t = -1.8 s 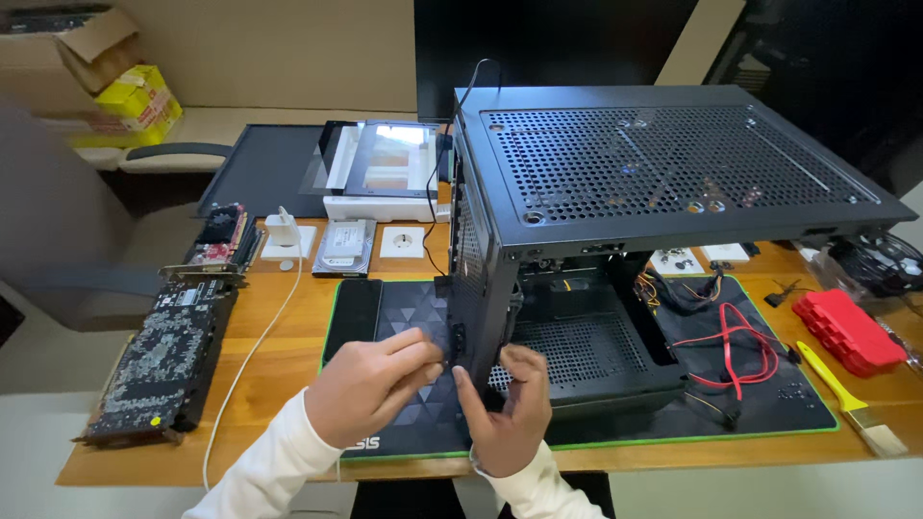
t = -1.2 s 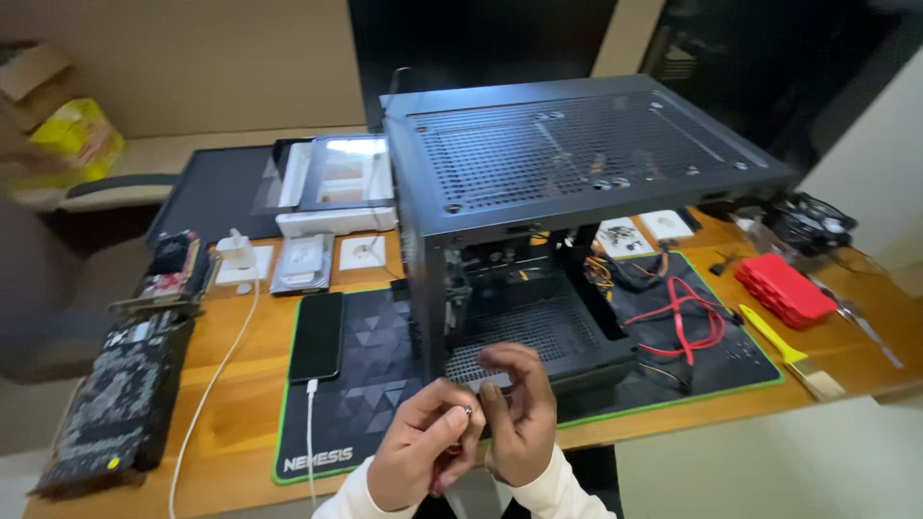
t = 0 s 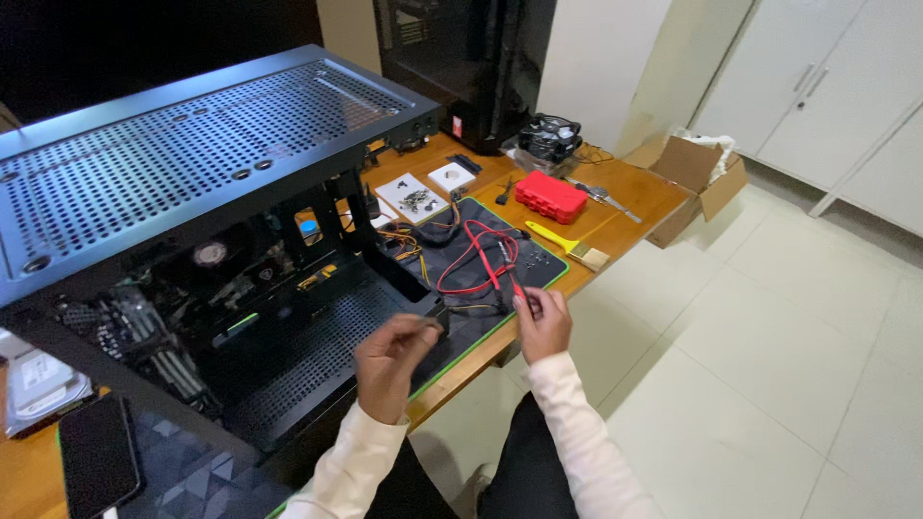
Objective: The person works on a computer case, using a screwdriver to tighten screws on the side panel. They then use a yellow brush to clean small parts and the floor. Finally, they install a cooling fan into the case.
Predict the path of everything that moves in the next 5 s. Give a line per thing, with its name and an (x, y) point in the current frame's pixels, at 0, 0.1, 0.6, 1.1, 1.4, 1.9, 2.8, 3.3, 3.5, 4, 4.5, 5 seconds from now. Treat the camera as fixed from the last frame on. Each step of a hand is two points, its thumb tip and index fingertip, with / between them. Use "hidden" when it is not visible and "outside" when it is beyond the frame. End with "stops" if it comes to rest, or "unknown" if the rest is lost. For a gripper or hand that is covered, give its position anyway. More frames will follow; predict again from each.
yellow-handled brush: (565, 245) (565, 245) (565, 245) (565, 245) (565, 245) (565, 245) (635, 283) (671, 341) (663, 345) (648, 338) (643, 341) (655, 341)
small metal screw: hidden hidden hidden (496, 266) (502, 268) (504, 266) (539, 284) (606, 330) (601, 329) (589, 323) (591, 329) (599, 331)
left hand: (430, 329)/(429, 322) (459, 335)/(457, 328) (519, 299)/(518, 299) (493, 271)/(495, 270) (502, 270)/(502, 269) (504, 269)/(504, 268) (535, 284)/(539, 283) (601, 331)/(604, 329) (600, 330)/(602, 329) (592, 326)/(594, 324) (592, 326)/(593, 329) (596, 333)/(595, 336)
right hand: (516, 295)/(526, 289) (513, 284)/(522, 278) (505, 284)/(516, 272) (522, 309)/(528, 297) (507, 299)/(514, 292) (542, 285)/(535, 273) (620, 280)/(619, 274) (635, 332)/(640, 321) (631, 336)/(634, 326) (622, 329)/(622, 323) (622, 330)/(622, 323) (632, 326)/(635, 318)

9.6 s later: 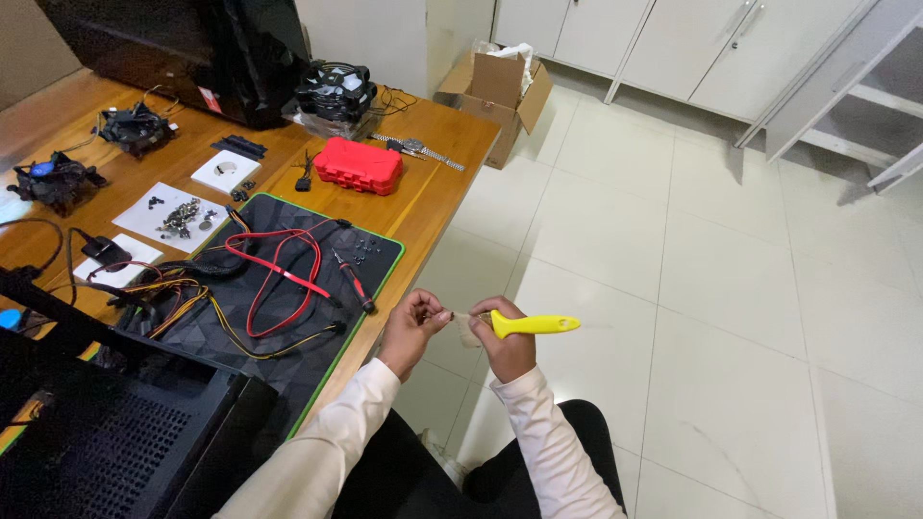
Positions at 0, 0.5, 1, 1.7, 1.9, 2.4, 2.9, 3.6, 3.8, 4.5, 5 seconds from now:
yellow-handled brush: (509, 324) (515, 328) (514, 317) (519, 327) (514, 331) (533, 344) stops
small metal screw: (451, 314) (438, 304) (453, 319) (416, 256) hidden hidden hidden hidden hidden hidden hidden
left hand: (450, 314)/(441, 309) (434, 305)/(446, 295) (453, 322)/(447, 305) (415, 263)/(417, 252) (381, 232)/(386, 222) (381, 237)/(380, 234) (363, 238)/(371, 235) (379, 222)/(377, 226) (383, 247)/(386, 244) stops
right hand: (469, 318)/(470, 313) (477, 319)/(476, 310) (472, 311)/(474, 302) (489, 314)/(493, 315) (485, 322)/(489, 322) (503, 333)/(506, 332) stops

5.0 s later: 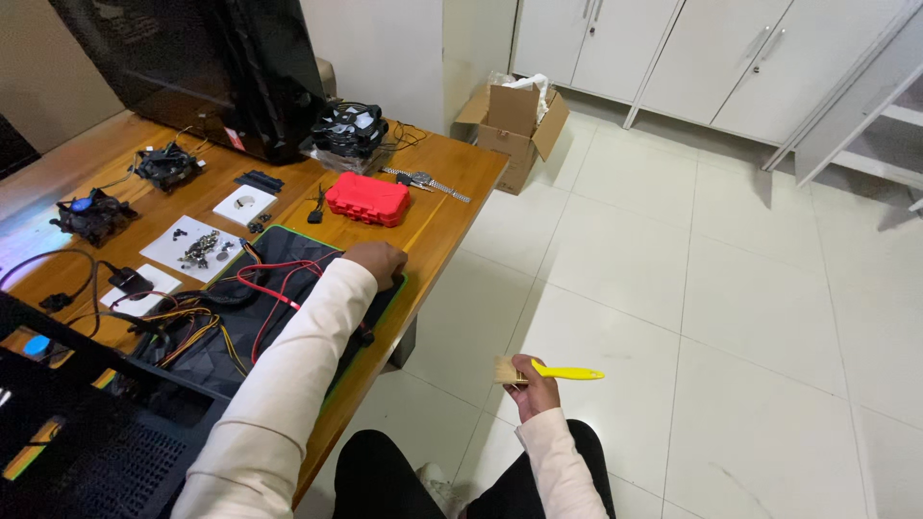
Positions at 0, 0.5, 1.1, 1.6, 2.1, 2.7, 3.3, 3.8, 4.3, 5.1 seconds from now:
red and black screwdriver: (365, 332) (352, 325) (339, 318) (323, 320) (269, 390) outside hidden outside hidden outside
yellow-handled brush: (542, 371) (500, 325) (419, 260) (414, 254) (418, 262) stops
left hand: (391, 276)/(391, 276) (390, 339)/(387, 322) (373, 345)/(370, 332) (361, 342)/(358, 333) (294, 440)/(272, 419) outside outside outside outside outside
right hand: (514, 361)/(519, 360) (476, 333)/(489, 319) (413, 277)/(431, 262) (405, 268)/(426, 261) (315, 378)/(305, 361) outside outside outside outside outside

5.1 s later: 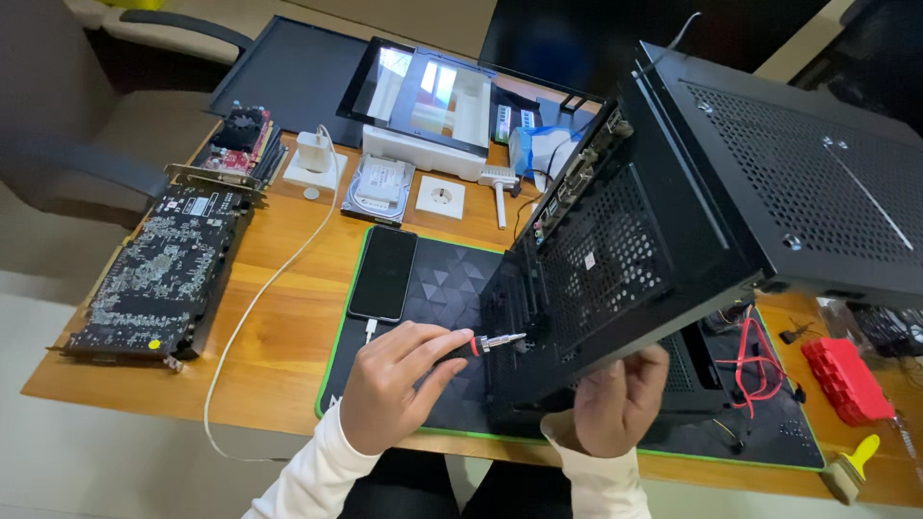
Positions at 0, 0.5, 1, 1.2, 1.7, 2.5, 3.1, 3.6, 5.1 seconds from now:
red and black screwdriver: (479, 346) (471, 336) (493, 275) (492, 267) (497, 262) (504, 257) (502, 255) stops
left hand: (463, 360)/(468, 337) (463, 352)/(470, 328) (475, 286)/(490, 260) (475, 279)/(491, 258) (475, 274)/(495, 255) (478, 267)/(502, 252) (474, 261)/(496, 247) (473, 263)/(494, 251) (478, 254)/(476, 244)
right hand: (613, 361)/(617, 347) (623, 361)/(628, 351) (572, 371)/(571, 361) (535, 393)/(534, 373) (443, 378)/(439, 319) (502, 405)/(520, 370) (524, 382)/(527, 373) (524, 387)/(548, 343) (514, 378)/(520, 375)

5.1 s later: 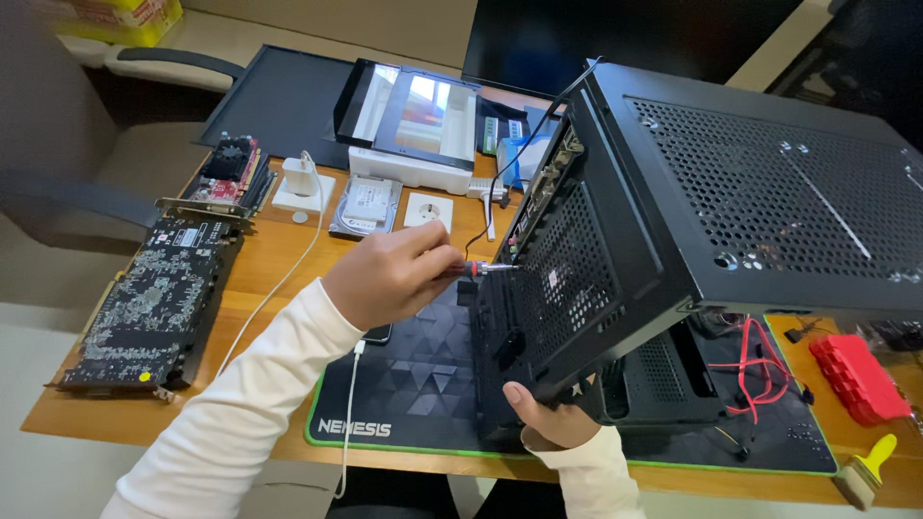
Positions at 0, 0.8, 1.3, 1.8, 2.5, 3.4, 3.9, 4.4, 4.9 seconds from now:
red and black screwdriver: (475, 268) (474, 265) (473, 264) (475, 264) (496, 261) (469, 273) (422, 297) (408, 343) (589, 491)
small metal screw: hidden hidden hidden hidden hidden hidden hidden (438, 330) (617, 489)
left hand: (456, 272)/(453, 264) (445, 275)/(462, 254) (460, 271)/(459, 250) (457, 264)/(461, 257) (480, 267)/(504, 261) (480, 278)/(482, 264) (446, 293)/(449, 288) (435, 337)/(436, 333) (602, 480)/(606, 481)
right hand: (509, 392)/(511, 390) (506, 392)/(505, 387) (503, 395)/(513, 380) (502, 393)/(508, 370) (495, 378)/(555, 324) (502, 406)/(569, 332) (541, 407)/(523, 399) (529, 419)/(537, 348) (659, 457)/(656, 445)

